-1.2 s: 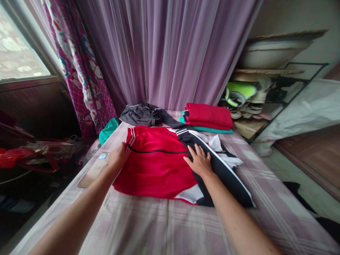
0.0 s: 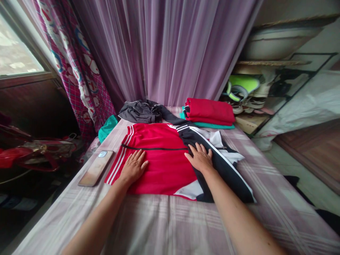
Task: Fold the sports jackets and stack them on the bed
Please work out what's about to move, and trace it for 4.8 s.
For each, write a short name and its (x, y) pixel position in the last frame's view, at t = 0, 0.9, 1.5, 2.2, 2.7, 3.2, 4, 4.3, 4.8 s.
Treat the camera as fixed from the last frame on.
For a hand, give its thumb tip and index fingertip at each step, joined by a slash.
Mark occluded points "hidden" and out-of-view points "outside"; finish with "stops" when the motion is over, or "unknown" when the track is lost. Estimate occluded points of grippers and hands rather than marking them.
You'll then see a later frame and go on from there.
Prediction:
red, black and white sports jacket: (171, 158) (170, 158) (179, 158) (173, 156) (173, 156) (172, 155) (167, 154) (171, 155) (172, 157)
left hand: (147, 162)/(145, 152) (150, 165)/(152, 159) (150, 170)/(155, 162) (152, 172)/(155, 160) (152, 172)/(155, 160) (153, 172)/(156, 161) (152, 172)/(154, 161) (138, 166)/(140, 160) (121, 169)/(122, 162)
right hand: (187, 153)/(189, 145) (176, 146)/(174, 145) (161, 126)/(161, 126) (150, 126)/(150, 127) (148, 125)/(148, 124) (148, 120)/(148, 121) (165, 150)/(167, 141) (172, 164)/(172, 154) (215, 173)/(210, 168)

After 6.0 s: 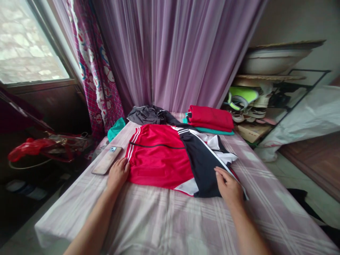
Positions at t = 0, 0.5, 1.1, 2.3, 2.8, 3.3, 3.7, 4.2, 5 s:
red, black and white sports jacket: (175, 156) (176, 156) (177, 155) (176, 156) (176, 155) (175, 155) (177, 156) (181, 148) (177, 147)
left hand: (128, 163)/(129, 160) (128, 163)/(130, 159) (128, 163)/(129, 159) (130, 162)/(132, 161) (130, 163)/(132, 161) (129, 163)/(131, 159) (132, 181)/(134, 168) unknown
right hand: (217, 172)/(212, 169) (213, 175)/(209, 173) (213, 175)/(209, 173) (202, 144)/(202, 142) (225, 172)/(217, 164) (218, 187)/(206, 177) (232, 178)/(231, 179) (214, 120)/(218, 118) (228, 163)/(228, 165)

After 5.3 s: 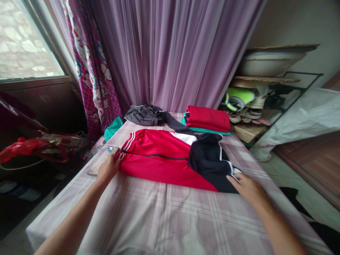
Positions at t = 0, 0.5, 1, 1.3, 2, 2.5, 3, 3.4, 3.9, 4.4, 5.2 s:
left hand: (120, 158)/(117, 157) (138, 164)/(137, 157) (133, 161)/(131, 158) (132, 163)/(129, 159) (131, 161)/(126, 163) (139, 164)/(139, 157) (153, 173)/(154, 163) (160, 162)/(162, 157) (188, 174)/(188, 163) (189, 175)/(189, 164) (147, 178)/(149, 166)
right hand: (228, 176)/(231, 178) (211, 172)/(207, 169) (216, 165)/(214, 160) (215, 147)/(218, 138) (206, 138)/(205, 130) (207, 173)/(204, 165) (207, 172)/(204, 164) (207, 172)/(204, 164) (199, 175)/(194, 165) (205, 173)/(203, 165) (197, 173)/(196, 165)

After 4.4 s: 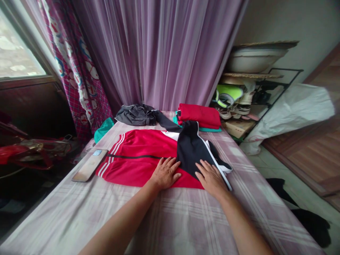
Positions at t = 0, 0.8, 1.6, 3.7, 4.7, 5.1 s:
left hand: (181, 175)/(180, 162) (138, 181)/(140, 167) (148, 166)/(148, 167) (122, 160)/(125, 158) (139, 174)/(139, 161) (139, 175)/(139, 162)
right hand: (197, 170)/(195, 163) (189, 172)/(188, 164) (189, 172)/(188, 164) (189, 171)/(188, 164) (187, 138)/(186, 133) (186, 121)/(186, 122)

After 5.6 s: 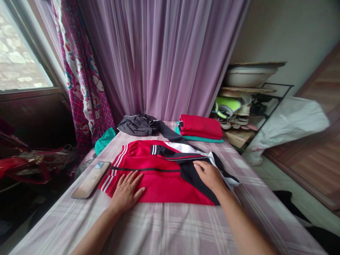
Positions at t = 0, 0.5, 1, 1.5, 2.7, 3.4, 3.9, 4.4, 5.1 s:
left hand: (143, 189)/(143, 175) (156, 158)/(159, 152) (156, 154)/(161, 148) (143, 132)/(144, 128) (111, 183)/(115, 177) (144, 178)/(142, 169) (145, 179)/(143, 169) (144, 179)/(144, 169) (137, 176)/(135, 167)
right hand: (197, 164)/(191, 163) (221, 181)/(220, 171) (227, 188)/(222, 182) (227, 192)/(221, 186) (230, 192)/(221, 179) (192, 180)/(188, 170) (200, 170)/(195, 165) (166, 179)/(168, 168) (181, 176)/(182, 166)

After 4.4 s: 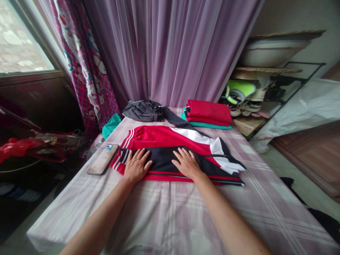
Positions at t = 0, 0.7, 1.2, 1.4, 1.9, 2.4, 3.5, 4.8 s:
left hand: (151, 161)/(150, 152) (144, 158)/(141, 150) (149, 149)/(147, 150) (150, 151)/(149, 149) stops
right hand: (172, 161)/(173, 152) (186, 159)/(187, 151) (183, 132)/(181, 132) (175, 129)/(175, 128) (176, 125)/(176, 125) (147, 126)/(147, 126) (204, 137)/(203, 137) (195, 126)/(194, 124)

